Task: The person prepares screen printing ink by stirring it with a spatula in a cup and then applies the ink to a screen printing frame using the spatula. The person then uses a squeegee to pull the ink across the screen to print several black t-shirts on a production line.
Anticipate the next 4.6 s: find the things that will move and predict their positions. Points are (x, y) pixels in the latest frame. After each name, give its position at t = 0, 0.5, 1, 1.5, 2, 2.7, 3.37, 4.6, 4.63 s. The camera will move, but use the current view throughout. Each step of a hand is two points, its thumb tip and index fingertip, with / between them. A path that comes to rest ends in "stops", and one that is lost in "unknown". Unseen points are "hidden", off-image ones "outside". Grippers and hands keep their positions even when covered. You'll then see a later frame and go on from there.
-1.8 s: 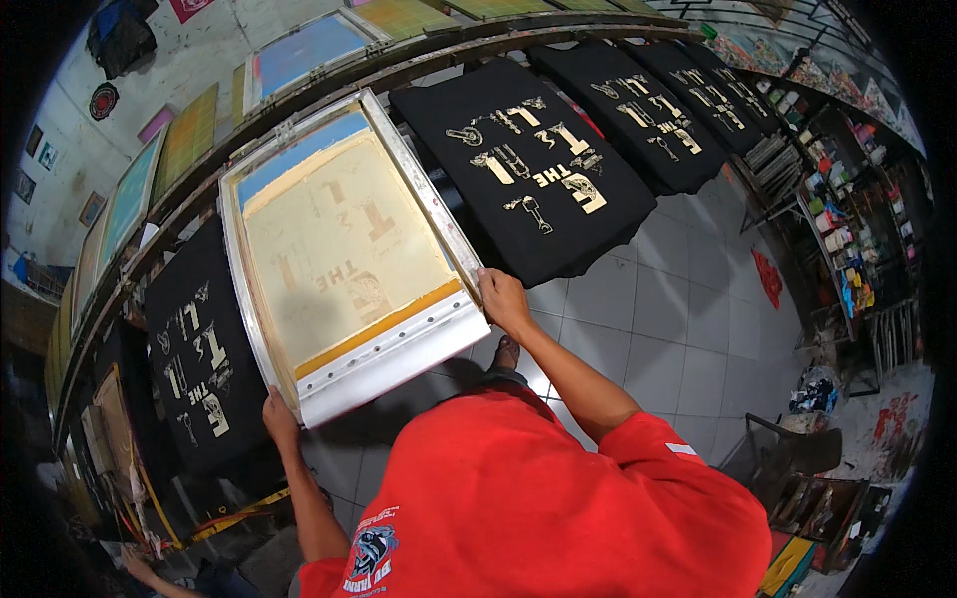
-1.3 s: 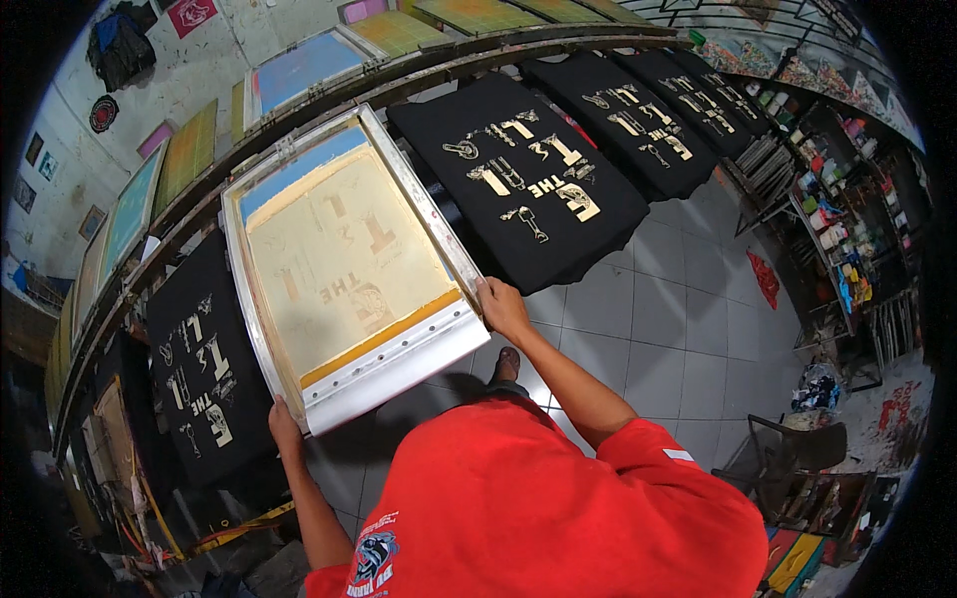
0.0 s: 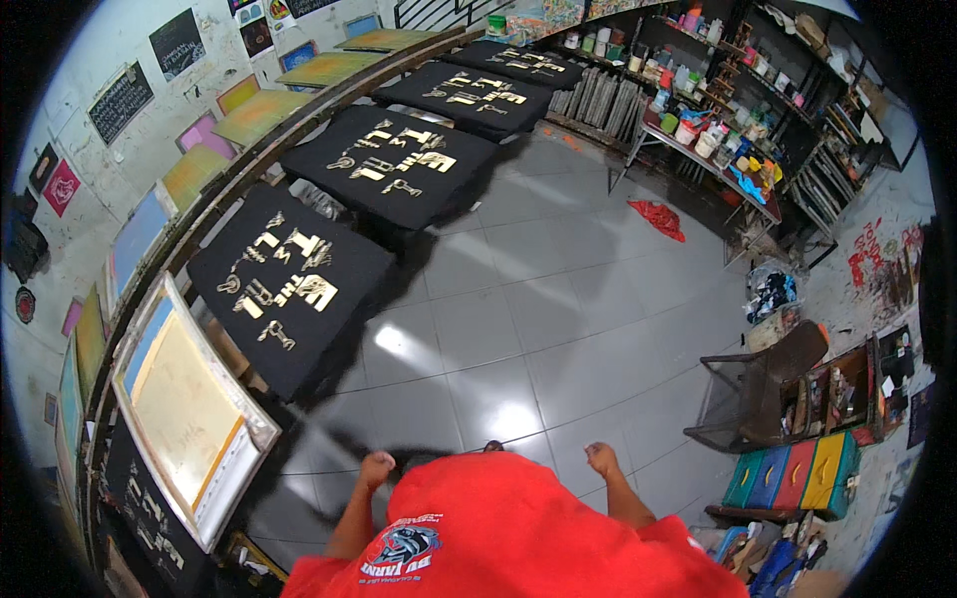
left hand: (391, 460)/(393, 466) (446, 432)/(438, 430) (475, 344)/(465, 349) (516, 233)/(515, 248) (509, 135)/(492, 124) (502, 136)/(494, 137) (519, 134)/(499, 124) (446, 147)/(442, 145) (447, 144)/(444, 143)
right hand: (582, 447)/(587, 449) (584, 458)/(583, 464) (607, 332)/(604, 340) (610, 258)/(608, 269) (634, 230)/(633, 235) (631, 233)/(632, 241) (630, 228)/(632, 236) stops

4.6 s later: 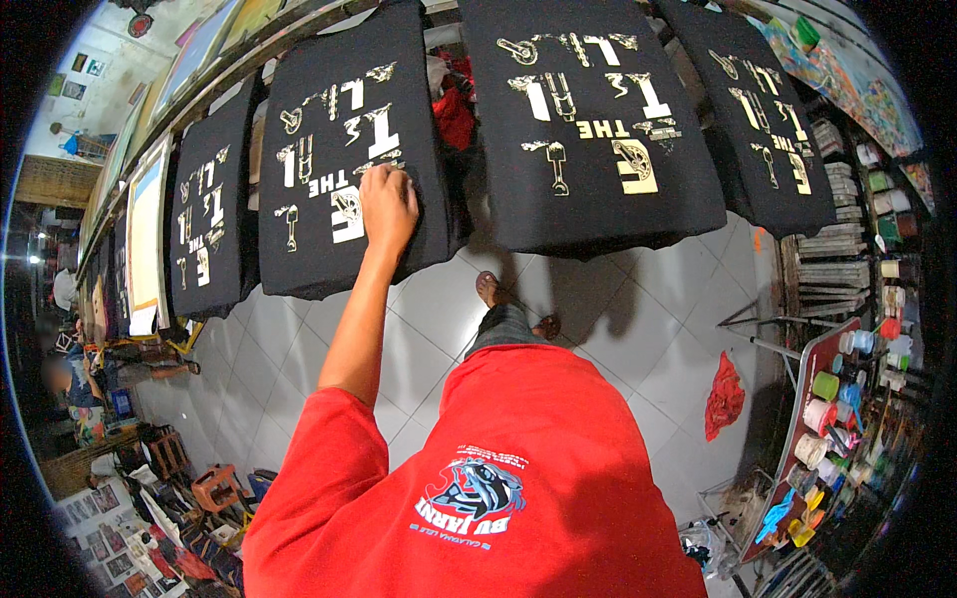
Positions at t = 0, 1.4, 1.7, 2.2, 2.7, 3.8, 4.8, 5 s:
left hand: (405, 185)/(401, 180) (384, 397)/(386, 402) (378, 382)/(383, 386) (364, 380)/(366, 386) (362, 361)/(373, 356) (380, 463)/(378, 444) (341, 450)/(354, 438) (334, 451)/(347, 440)
right hand: (617, 431)/(614, 431) (434, 183)/(433, 175) (439, 182)/(438, 177) (462, 177)/(467, 173) (550, 419)/(559, 419) (523, 450)/(527, 440) (452, 468)/(462, 461) (470, 500)/(479, 497)

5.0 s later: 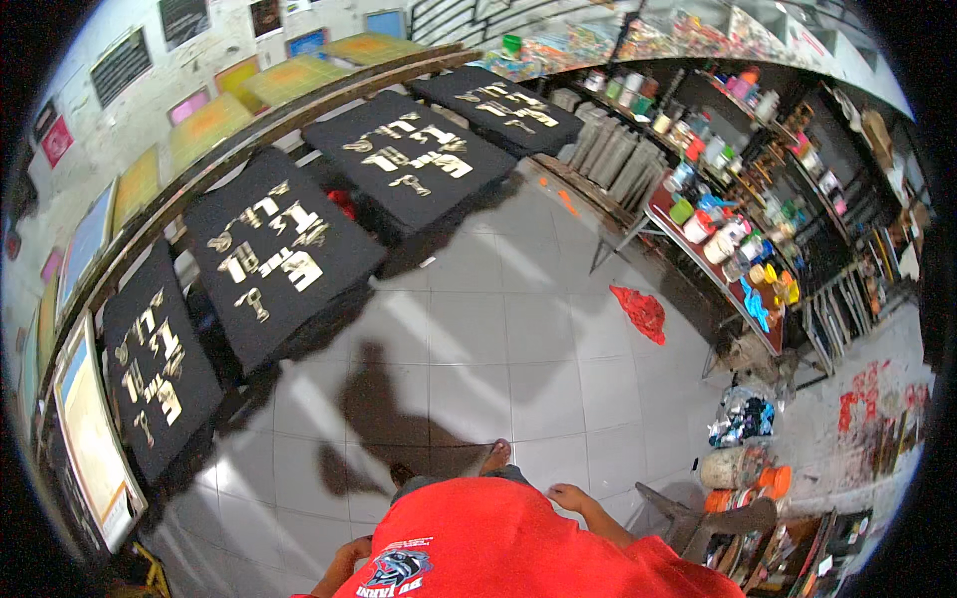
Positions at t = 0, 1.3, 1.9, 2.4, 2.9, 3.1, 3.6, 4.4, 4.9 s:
left hand: (390, 531)/(393, 521) (555, 307)/(549, 312) (634, 255)/(631, 256) (500, 390)/(495, 404) (545, 259)/(541, 267) (573, 314)/(575, 317) (593, 274)/(593, 278) stops
right hand: (541, 495)/(545, 492) (611, 404)/(606, 409) (637, 261)/(631, 265) (618, 178)/(613, 175) (541, 106)/(534, 97) (521, 103)/(512, 94) (519, 102)/(509, 93) (516, 97)/(509, 90) (548, 160)/(549, 164)

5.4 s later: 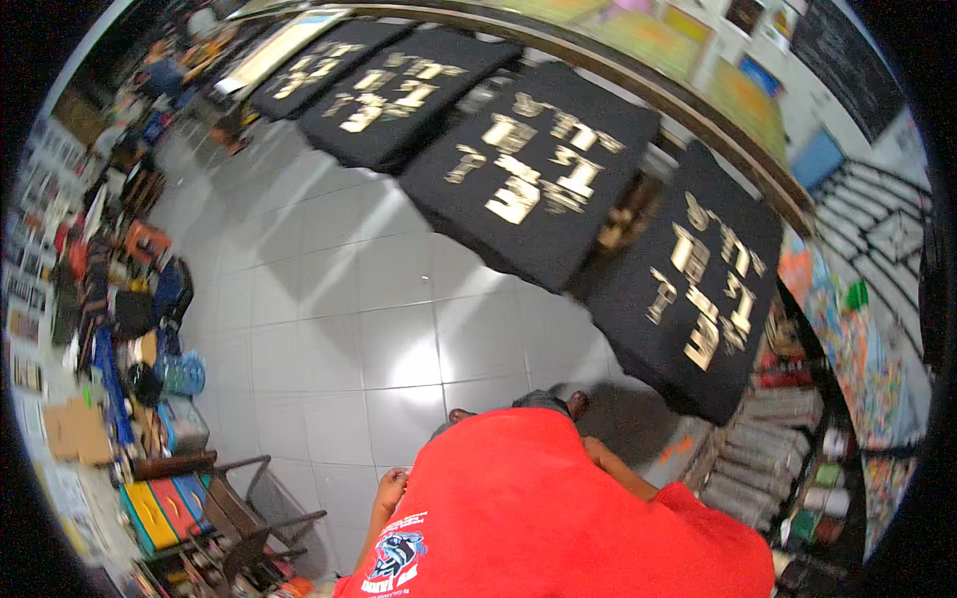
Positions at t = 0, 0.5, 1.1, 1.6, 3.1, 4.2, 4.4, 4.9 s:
aluminium screen printing frame with cream ink: (281, 48) (281, 48) (281, 48) (281, 48) (281, 48) (274, 61) (268, 59) (248, 68)
left hand: (407, 474)/(410, 474) (366, 467)/(371, 470) (304, 424)/(311, 425) (222, 400)/(225, 403) (192, 208)/(193, 210) (244, 81)/(246, 90) (235, 80)/(236, 89) (220, 89)/(223, 93)
right hand: (567, 452)/(573, 448) (490, 374)/(503, 371) (290, 260)/(299, 256) (311, 287)/(324, 286) (228, 156)/(234, 157) (272, 86)/(279, 94) (268, 94)/(277, 101) (214, 155)/(227, 162)

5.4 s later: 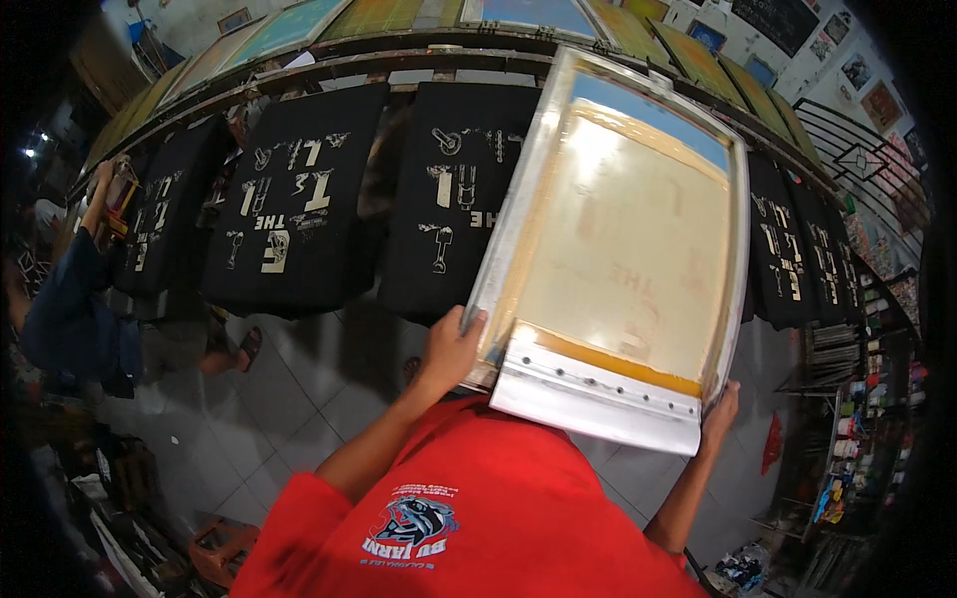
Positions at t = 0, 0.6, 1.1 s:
aluminium screen printing frame with cream ink: (625, 242) (494, 217) (489, 203)
left hand: (482, 313)/(469, 324) (361, 308)/(364, 328) (360, 277)/(364, 298)
right hand: (733, 384)/(716, 380) (642, 297)/(634, 299) (633, 277)/(623, 284)

